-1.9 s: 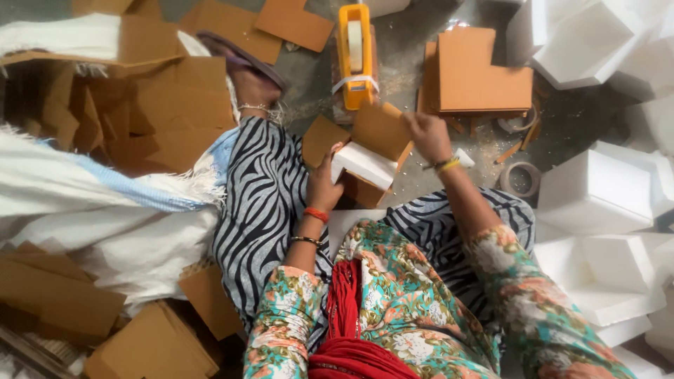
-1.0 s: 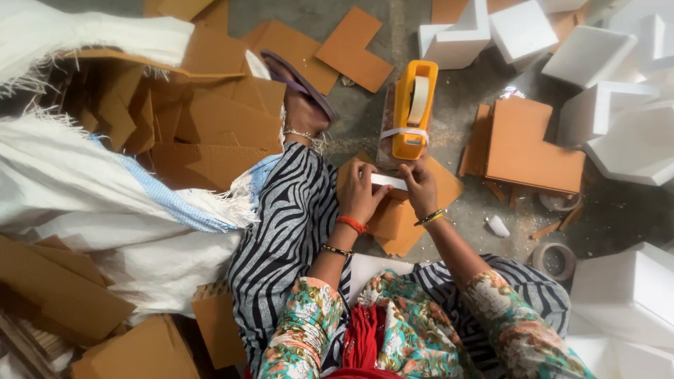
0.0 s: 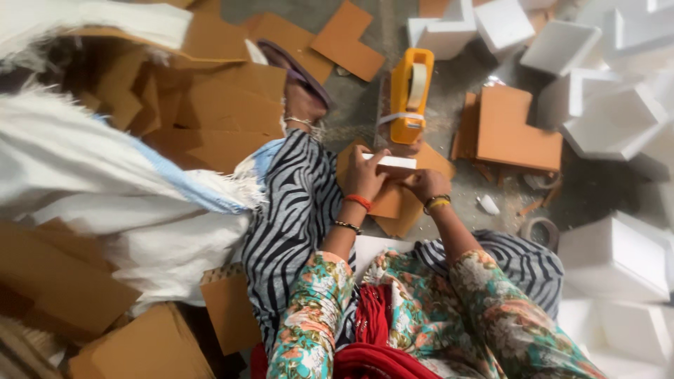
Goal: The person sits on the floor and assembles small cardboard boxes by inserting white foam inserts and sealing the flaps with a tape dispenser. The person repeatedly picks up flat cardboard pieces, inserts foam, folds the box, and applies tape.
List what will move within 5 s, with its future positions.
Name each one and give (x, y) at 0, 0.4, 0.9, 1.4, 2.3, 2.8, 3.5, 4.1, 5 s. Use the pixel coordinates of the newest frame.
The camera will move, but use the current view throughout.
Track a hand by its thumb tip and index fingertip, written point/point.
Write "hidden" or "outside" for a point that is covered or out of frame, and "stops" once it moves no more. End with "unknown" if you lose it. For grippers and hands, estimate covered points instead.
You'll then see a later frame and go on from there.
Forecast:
left hand: (381, 166)/(389, 151) (375, 168)/(392, 157) (371, 187)/(394, 172) stops
right hand: (403, 180)/(414, 177) (402, 138)/(398, 135) (438, 166)/(432, 154) (420, 179)/(408, 171) (416, 177)/(414, 181) (422, 170)/(421, 178) (422, 180)/(407, 176) (422, 177)/(411, 183) (421, 182)/(414, 176)

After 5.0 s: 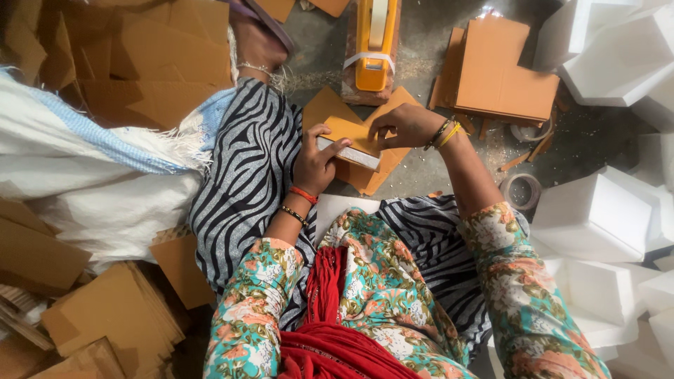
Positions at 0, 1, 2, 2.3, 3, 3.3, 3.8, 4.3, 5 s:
cardboard-covered foam corner box: (350, 146) (351, 146) (341, 117) (350, 134) (355, 126) (358, 125) (360, 130) (350, 125) (356, 119)
left hand: (328, 156)/(349, 141) (327, 156)/(349, 139) (306, 126)/(300, 108) (307, 119)/(313, 111) (360, 114)/(360, 104) (364, 107)/(359, 106) (364, 120)/(368, 105) (330, 132)/(331, 115) (357, 112)/(362, 94)
right hand: (379, 148)/(373, 140) (373, 135)/(371, 97) (378, 128)/(376, 114) (375, 130)/(378, 109) (399, 55)/(401, 72) (377, 128)/(383, 139) (383, 82)/(379, 87) (381, 120)/(379, 105) (396, 59)/(396, 60)

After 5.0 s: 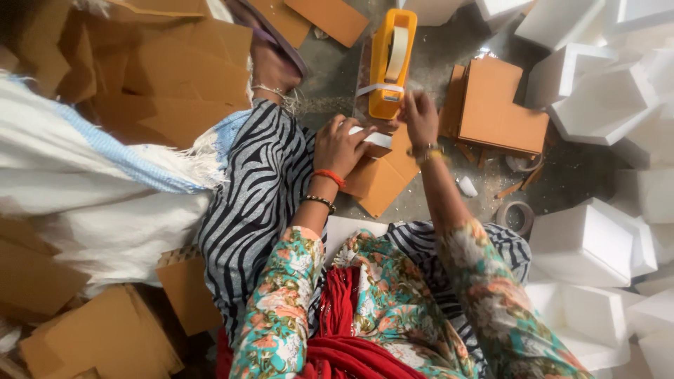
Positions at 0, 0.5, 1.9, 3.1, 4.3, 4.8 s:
cardboard-covered foam corner box: (369, 151) (369, 155) (381, 174) (399, 180) (402, 190) (403, 185)
left hand: (370, 144)/(375, 128) (370, 145)/(375, 130) (372, 161)/(355, 128) (385, 161)/(381, 143) (387, 161)/(388, 152) (385, 161)/(389, 152)
right hand: (403, 97)/(402, 97) (382, 158)/(389, 163) (409, 142)/(405, 138) (395, 162)/(407, 140) (405, 178)/(423, 157) (404, 180)/(398, 175)

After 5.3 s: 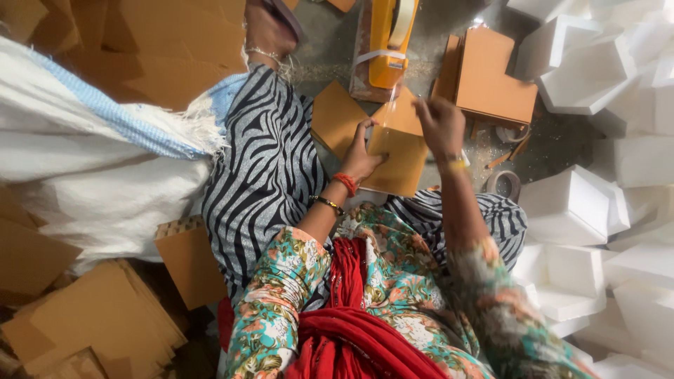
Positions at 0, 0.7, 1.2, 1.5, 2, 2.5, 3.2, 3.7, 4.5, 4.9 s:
cardboard-covered foam corner box: (393, 161) (404, 174) (474, 264) hidden hidden hidden hidden hidden hidden hidden
white foam corner insert: (563, 206) (563, 206) (563, 206) (563, 206) (553, 218) (460, 112) (368, 149) (369, 153) (368, 149) (367, 119)
L-shaped brown cardboard piece: hidden hidden (495, 96) (495, 96) (495, 96) (495, 96) (495, 96) (495, 96) (439, 109) (385, 143)
left hand: (387, 156)/(376, 125) (404, 196)/(397, 155) (374, 238)/(374, 171) (356, 191)/(358, 166) (364, 202)/(368, 185) (327, 135)/(324, 124) (336, 122)/(317, 95) (355, 146)/(365, 109) (371, 132)/(366, 99) (363, 122)/(366, 104)
right hand: (414, 108)/(413, 109) (415, 152)/(410, 127) (446, 203)/(429, 180) (574, 130)/(602, 67) (555, 212)/(581, 201) (481, 155)/(485, 123) (384, 146)/(395, 124) (406, 123)/(421, 98) (432, 145)/(425, 120) (378, 177)/(363, 155)

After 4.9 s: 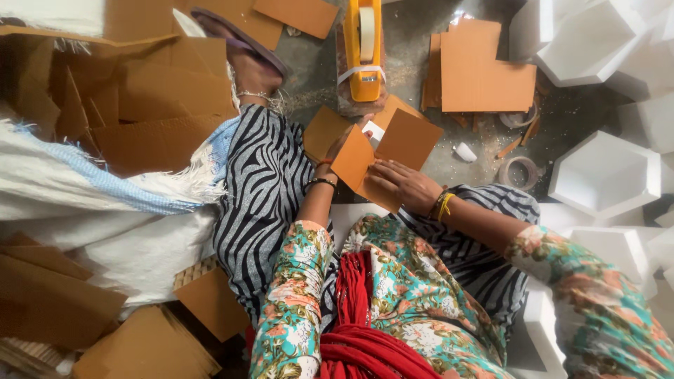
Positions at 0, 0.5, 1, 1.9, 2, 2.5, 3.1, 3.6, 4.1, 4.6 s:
white foam corner insert: (372, 135) (381, 151) (385, 146) (379, 152) (378, 156) (373, 151) (371, 139) (371, 141) stops
L-shaped brown cardboard piece: (384, 160) (377, 168) (379, 165) (378, 174) (377, 178) (376, 177) (373, 166) (374, 168) (374, 167) (377, 163)
left hand: (369, 138)/(371, 120) (374, 143)/(369, 120) (366, 148)/(369, 122) (357, 156)/(361, 124) (356, 160)/(359, 127) (352, 162)/(352, 129) (374, 142)/(363, 131) (377, 148)/(364, 130) (355, 148)/(365, 126) (347, 155)/(353, 135)
right hand: (389, 192)/(368, 174) (371, 186)/(360, 173) (372, 193)/(364, 184) (423, 107)/(430, 101) (421, 110)/(436, 98) (391, 145)/(395, 156) (389, 75)/(392, 83) (391, 157)/(400, 162) (389, 109)/(390, 111) (404, 136)/(400, 132)

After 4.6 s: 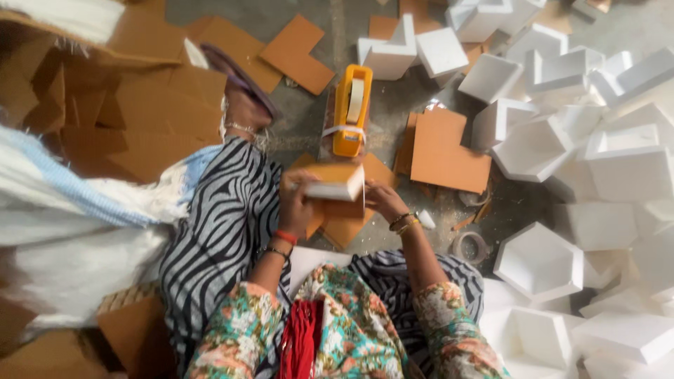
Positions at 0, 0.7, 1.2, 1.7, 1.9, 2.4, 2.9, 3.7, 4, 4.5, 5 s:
white foam corner insert: (337, 189) (329, 181) (336, 184) (337, 184) (337, 178) (329, 171) (328, 171) (331, 176) (334, 179) (330, 186) (349, 191)
L-shaped brown cardboard piece: (335, 211) (322, 208) (327, 214) (328, 213) (330, 205) (326, 194) (325, 201) (327, 203) (329, 205) (327, 208) (343, 210)
left hand: (307, 198)/(315, 181) (326, 181)/(332, 166) (329, 184)/(334, 171) (321, 186)/(337, 171) (322, 185)/(338, 171) (304, 185)/(303, 169) (327, 171)/(330, 156) (321, 180)/(328, 161) (317, 181)/(328, 163) (314, 189)/(332, 174) (320, 199)/(303, 175)
right hand: (364, 190)/(360, 186) (354, 158)/(353, 150) (345, 194)/(347, 205) (341, 168)/(340, 166) (349, 166)/(349, 166) (354, 183)/(351, 177) (359, 145)/(357, 141) (342, 184)/(353, 175) (345, 148)/(344, 149) (348, 170)/(343, 167) (373, 174)/(358, 169)

